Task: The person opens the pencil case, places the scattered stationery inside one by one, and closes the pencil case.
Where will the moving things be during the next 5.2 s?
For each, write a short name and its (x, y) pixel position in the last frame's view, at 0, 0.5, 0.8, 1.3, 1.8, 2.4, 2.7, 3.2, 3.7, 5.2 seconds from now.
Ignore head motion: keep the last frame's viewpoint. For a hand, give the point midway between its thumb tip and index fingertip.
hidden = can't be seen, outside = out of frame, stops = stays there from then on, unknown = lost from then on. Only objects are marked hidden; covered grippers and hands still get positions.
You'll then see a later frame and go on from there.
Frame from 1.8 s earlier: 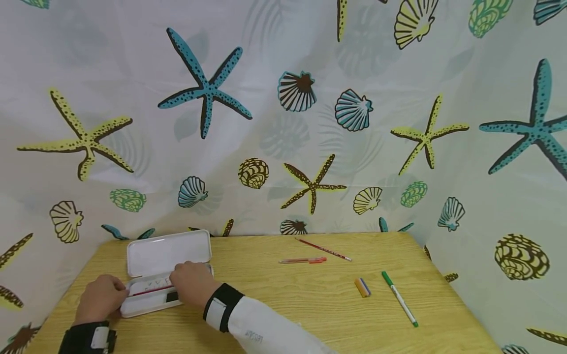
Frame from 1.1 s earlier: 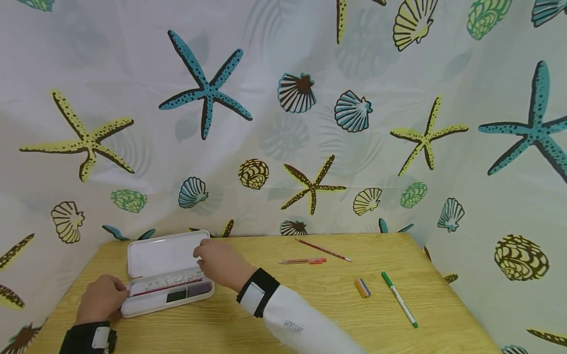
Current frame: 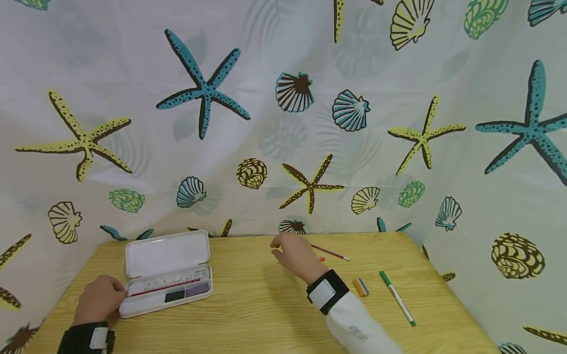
red pen with clear barrel: (322, 260) (322, 260) (322, 260) (294, 258) (295, 260) (296, 262) (296, 261) (290, 254) (278, 249) (182, 275)
right hand: (274, 247) (297, 250) (301, 252) (301, 253) (301, 257) (303, 259) (303, 258) (296, 253) (283, 248) (202, 270)

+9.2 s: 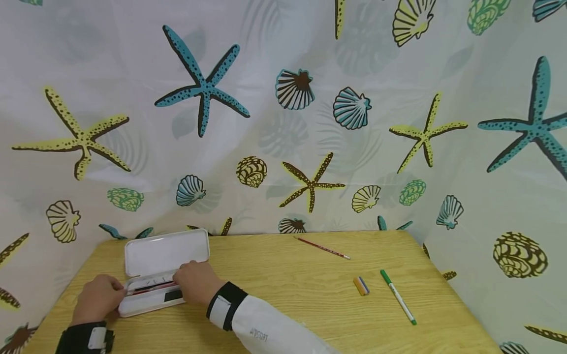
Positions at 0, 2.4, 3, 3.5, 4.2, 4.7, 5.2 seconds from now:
red pen with clear barrel: (164, 284) (178, 281) stops
right hand: (189, 280) (310, 254) (349, 266) (361, 278) (360, 285) (357, 283) (354, 280)

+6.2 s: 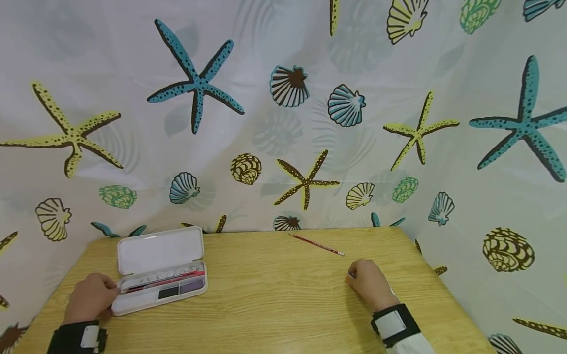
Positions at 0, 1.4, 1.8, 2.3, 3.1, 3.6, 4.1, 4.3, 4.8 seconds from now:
orange and blue eraser: (351, 277) (323, 254) (305, 246) (277, 242) (230, 251) (205, 261) (191, 270) (187, 271) (166, 280)
right hand: (347, 273) (318, 253) (301, 246) (277, 244) (235, 250) (210, 259) (198, 266) (194, 267) (176, 274)

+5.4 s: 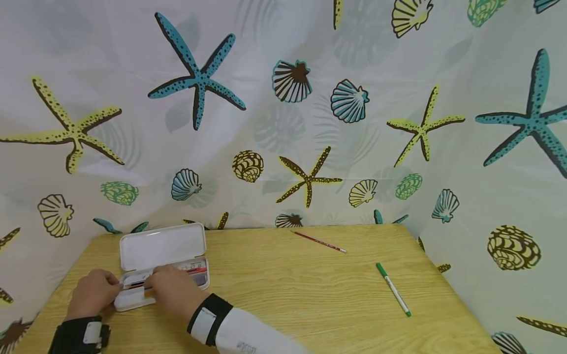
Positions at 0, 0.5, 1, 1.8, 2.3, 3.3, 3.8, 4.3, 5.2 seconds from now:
right hand: (157, 287) (153, 289) (154, 289) (153, 288) (154, 287) (201, 272) (241, 259) (284, 256) (370, 254)

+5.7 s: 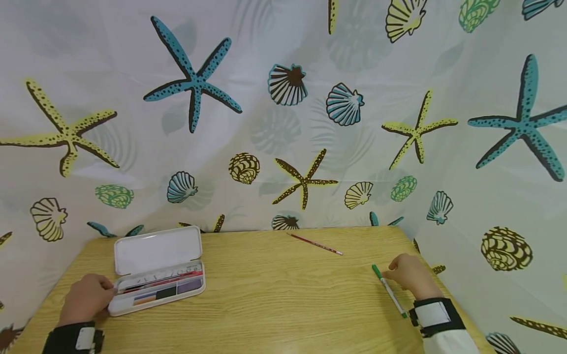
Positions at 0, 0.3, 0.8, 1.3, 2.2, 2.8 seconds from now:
right hand: (383, 267) (383, 273) (381, 277) (381, 279) (382, 279) (377, 276)

